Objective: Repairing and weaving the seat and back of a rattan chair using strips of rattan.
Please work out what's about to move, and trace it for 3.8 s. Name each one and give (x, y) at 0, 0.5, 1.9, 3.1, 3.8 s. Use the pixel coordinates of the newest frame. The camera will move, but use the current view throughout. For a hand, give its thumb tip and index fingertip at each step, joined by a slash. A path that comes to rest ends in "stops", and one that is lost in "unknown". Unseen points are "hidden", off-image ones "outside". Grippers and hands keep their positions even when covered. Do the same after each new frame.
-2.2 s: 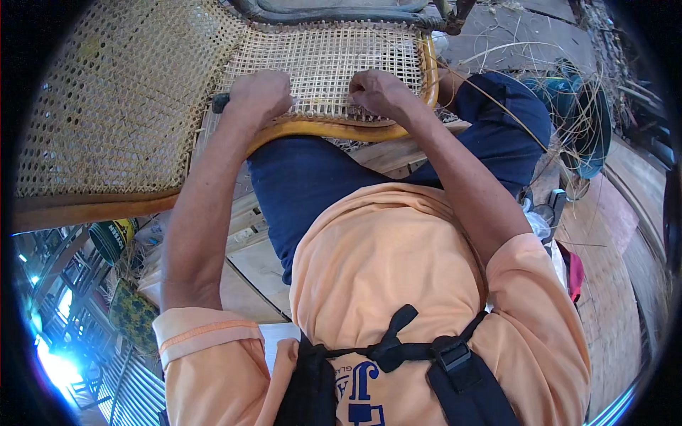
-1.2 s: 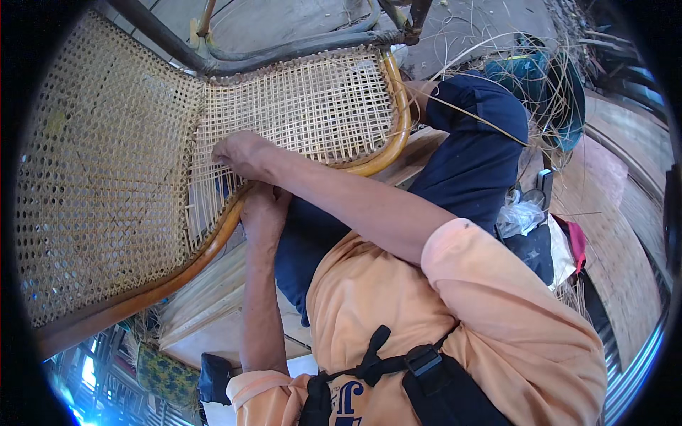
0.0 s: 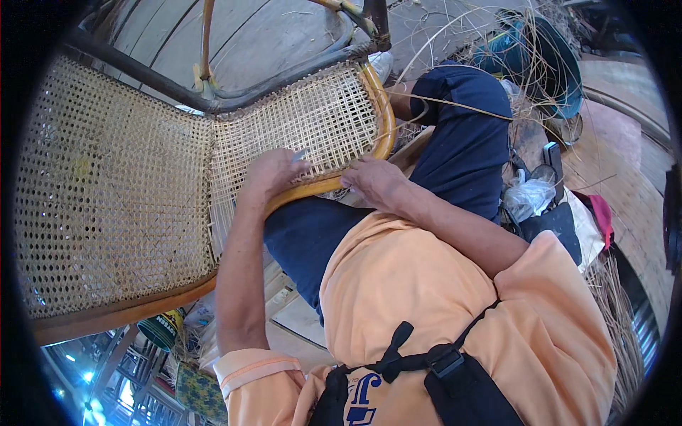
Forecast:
small knife with dark handle: (293, 160) hidden hidden (333, 141) (309, 162)
thin rattan weaving strip: (312, 166) (257, 188) (214, 191) (363, 146) (367, 146)
left hand: (303, 166)/(285, 170) (259, 186)/(245, 190) (200, 172)/(197, 162) (332, 153)/(328, 150) (323, 169)/(308, 175)
right hand: (352, 187)/(349, 185) (353, 188)/(350, 187) (364, 167)/(360, 163) (395, 129)/(390, 119) (395, 132)/(393, 131)

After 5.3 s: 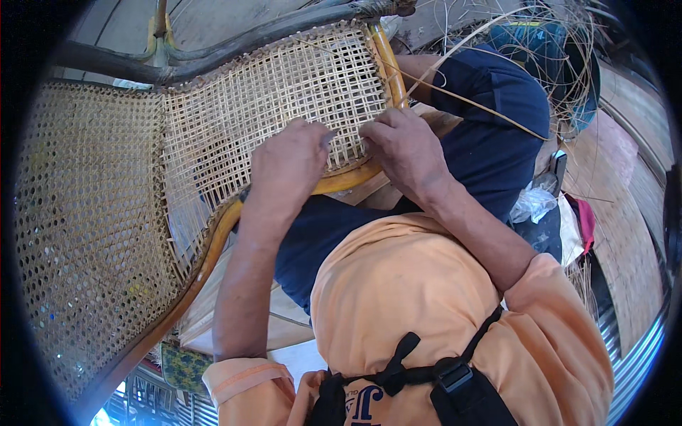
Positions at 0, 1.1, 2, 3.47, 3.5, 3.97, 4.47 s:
small knife with dark handle: (318, 144) (369, 174) (383, 169) (343, 178) (345, 177) (364, 177) (380, 182)
thin rattan weaving strip: (346, 138) (331, 154) (344, 152) (305, 160) (307, 160) (318, 160) (316, 160)
left hand: (321, 149)/(315, 137) (318, 151)/(316, 146) (327, 148)/(318, 146) (295, 159)/(280, 159) (295, 158)/(280, 159) (310, 159)/(287, 168) (305, 159)/(285, 167)
right hand: (374, 143)/(367, 135) (358, 179)/(373, 180) (374, 173)/(389, 179) (337, 177)/(352, 187) (338, 178)/(354, 187) (356, 177)/(368, 184) (375, 184)/(381, 181)

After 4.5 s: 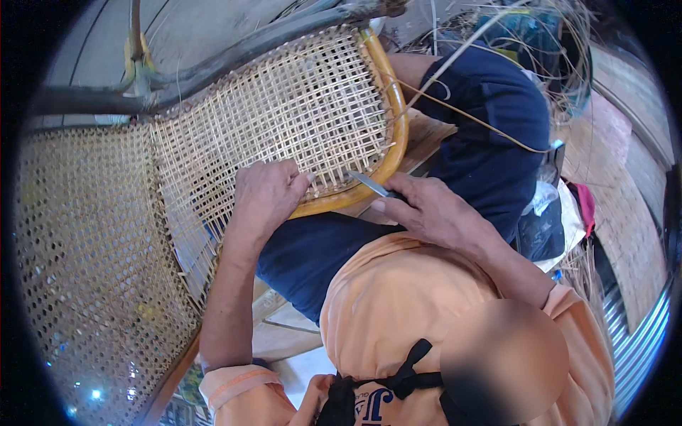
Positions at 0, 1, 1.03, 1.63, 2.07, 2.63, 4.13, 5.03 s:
small knife with dark handle: (388, 195) (392, 133) (392, 134) (397, 143) (391, 145) (392, 146) (386, 125) (386, 138)
thin rattan weaving strip: (320, 176) (372, 137) (372, 137) (378, 138) (377, 142) (376, 144) (380, 143) (376, 147)
left hand: (308, 176)/(288, 185) (363, 138)/(364, 131) (365, 138)/(365, 132) (368, 137)/(363, 135) (369, 140)/(366, 138) (365, 136)/(361, 132) (368, 144)/(372, 134) (372, 141)/(367, 143)
right hand: (384, 199)/(388, 193) (388, 147)/(386, 138) (387, 146)/(384, 138) (391, 147)/(388, 136) (389, 151)/(385, 140) (388, 153)/(383, 140) (389, 145)/(389, 139) (387, 153)/(385, 144)

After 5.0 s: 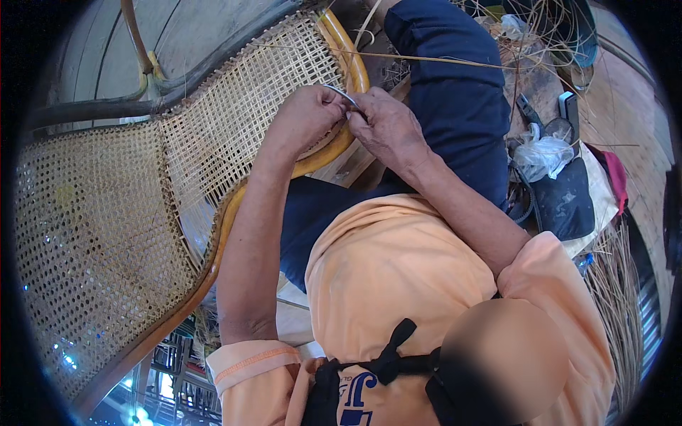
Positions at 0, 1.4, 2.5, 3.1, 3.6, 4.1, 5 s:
small knife with dark handle: (352, 102) (371, 88) (372, 75) (375, 74) (377, 75) (370, 88) (392, 146)
thin rattan weaving strip: (345, 113) (342, 102) (332, 101) (329, 103) (325, 105) (275, 142) (284, 148)
left hand: (341, 108)/(340, 111) (337, 110)/(333, 107) (324, 107)/(318, 109) (322, 106)/(314, 112) (323, 104)/(320, 111) (271, 135)/(268, 133) (277, 150)/(265, 155)
right hand: (353, 115)/(353, 108) (362, 92)/(358, 89) (362, 77)/(353, 81) (365, 80)/(353, 82) (364, 78)/(352, 81) (354, 83)/(358, 101) (381, 134)/(382, 147)

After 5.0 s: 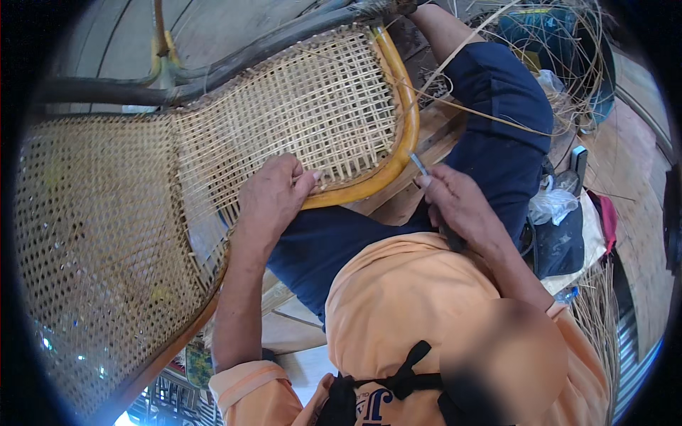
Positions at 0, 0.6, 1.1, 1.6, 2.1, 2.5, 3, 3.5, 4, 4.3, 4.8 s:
small knife with dark handle: (430, 187) (420, 171) (423, 162) (412, 146) (396, 194) (386, 195) (401, 191) (400, 195) (400, 196) (399, 196) (406, 195)
thin rattan weaving strip: (318, 170) (323, 170) (324, 170) (323, 171) (336, 171) (333, 170) stops
left hand: (311, 172)/(295, 175) (315, 175)/(296, 185) (315, 174)/(298, 183) (315, 176)/(299, 185) (324, 176)/(305, 186) (324, 174)/(308, 186) (320, 174)/(305, 186) stops
right hand: (423, 175)/(420, 186) (418, 174)/(423, 183) (427, 170)/(435, 170) (420, 146)/(428, 144) (377, 196)/(381, 198) (366, 187)/(377, 201) (383, 184)/(388, 195) (382, 181)/(388, 198) (380, 181)/(387, 198) (379, 182)/(387, 198) (389, 184)/(394, 201)

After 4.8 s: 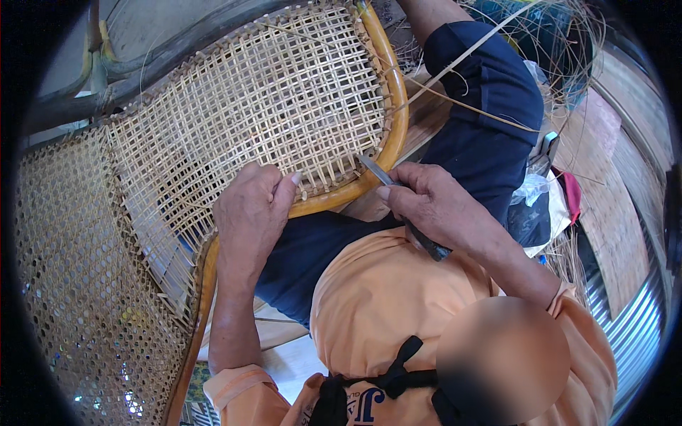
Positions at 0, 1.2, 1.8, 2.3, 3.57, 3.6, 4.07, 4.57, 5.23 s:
small knife with dark handle: (401, 199) (361, 209) (379, 203) (384, 218) (233, 276) (234, 282) (223, 316) (238, 263) (210, 257)
left hand: (293, 179)/(272, 195) (292, 175)/(278, 187) (291, 175)/(273, 189) (249, 214)/(239, 210) (177, 264)/(190, 271) (179, 272)/(192, 279) (186, 313)/(198, 316) (248, 253)/(251, 246) (218, 244)/(215, 240)
right hand: (383, 188)/(386, 204) (339, 198)/(348, 211) (362, 192)/(369, 205) (373, 227)/(373, 221) (482, 180)/(485, 177) (480, 179)/(484, 175) (513, 197)/(504, 202) outside (525, 115)/(516, 118)

